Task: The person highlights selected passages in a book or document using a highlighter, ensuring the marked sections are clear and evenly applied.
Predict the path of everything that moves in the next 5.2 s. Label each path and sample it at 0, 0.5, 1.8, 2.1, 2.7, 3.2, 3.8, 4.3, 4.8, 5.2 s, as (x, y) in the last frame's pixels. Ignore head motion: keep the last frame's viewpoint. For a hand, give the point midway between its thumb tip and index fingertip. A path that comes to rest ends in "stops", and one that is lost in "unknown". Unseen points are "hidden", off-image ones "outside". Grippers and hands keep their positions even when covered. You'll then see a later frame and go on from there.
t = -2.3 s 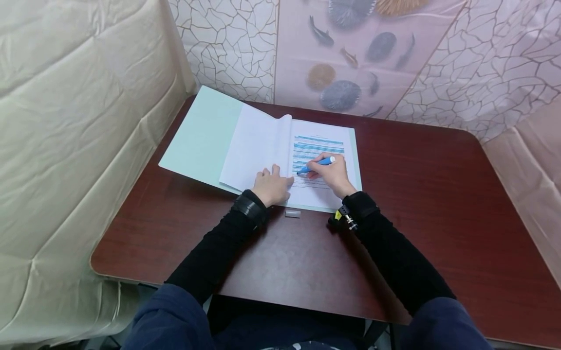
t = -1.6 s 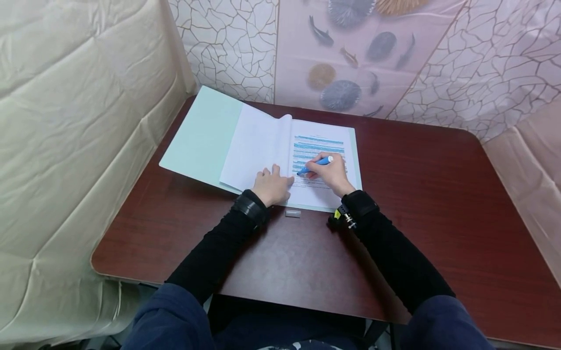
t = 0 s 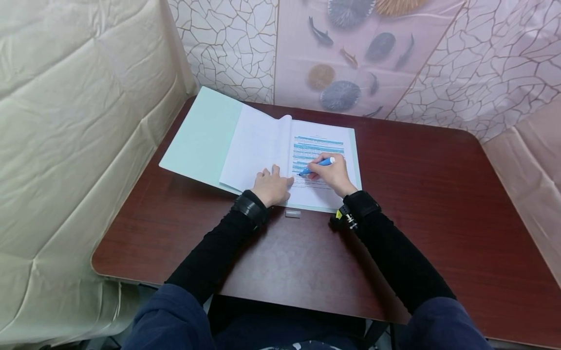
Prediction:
blue highlighter: (317, 166) (320, 166) (325, 167) (326, 167) (328, 167) (330, 168) (332, 167) stops
right hand: (314, 166) (317, 167) (322, 167) (322, 167) (325, 168) (327, 168) (329, 168) stops

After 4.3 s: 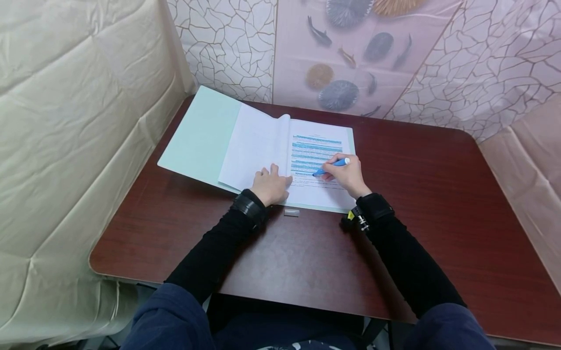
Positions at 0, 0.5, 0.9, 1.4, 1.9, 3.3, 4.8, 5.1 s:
blue highlighter: (332, 166) (334, 167) (334, 167) (335, 168) (336, 167) (339, 168) (343, 168) (343, 168)
right hand: (329, 167) (330, 167) (331, 167) (332, 167) (333, 168) (336, 168) (341, 168) (342, 168)

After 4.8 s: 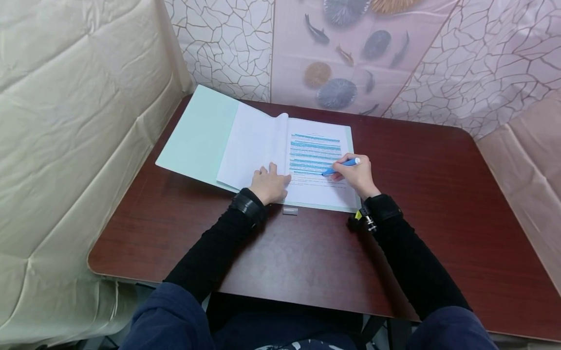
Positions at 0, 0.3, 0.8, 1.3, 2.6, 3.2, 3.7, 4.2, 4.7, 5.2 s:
blue highlighter: (341, 166) (342, 166) (344, 167) (346, 168) (351, 168) (353, 168) (356, 168) stops
right hand: (339, 166) (340, 167) (342, 167) (343, 167) (348, 167) (350, 168) (352, 168) (354, 168) stops

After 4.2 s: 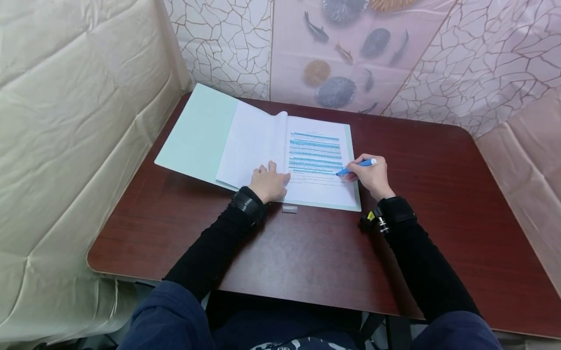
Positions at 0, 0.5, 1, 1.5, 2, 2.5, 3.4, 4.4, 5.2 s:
blue highlighter: (357, 166) (358, 167) (359, 167) (361, 168) (364, 168) (368, 158) (376, 158) (393, 152) (373, 156)
printed page with blue highlights: (316, 160) (316, 160) (316, 160) (316, 160) (316, 160) (316, 160) (319, 160) (318, 138) (270, 144)
left hand: (294, 180) (294, 180) (293, 180) (293, 180) (294, 180) (299, 187) (307, 194) (298, 169) (271, 173)
right hand: (353, 166) (354, 166) (356, 166) (358, 166) (361, 166) (365, 156) (372, 154) (390, 146) (370, 150)

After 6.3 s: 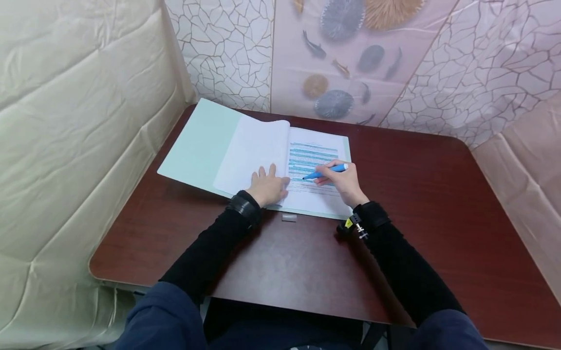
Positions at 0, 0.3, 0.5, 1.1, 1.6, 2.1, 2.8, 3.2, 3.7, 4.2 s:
blue highlighter: (326, 172) (320, 175) (318, 174) (316, 175) (315, 176) (314, 176) (317, 176) (319, 176) stops
right hand: (323, 169) (318, 172) (316, 173) (314, 174) (312, 175) (311, 176) (315, 176) (317, 176) stops

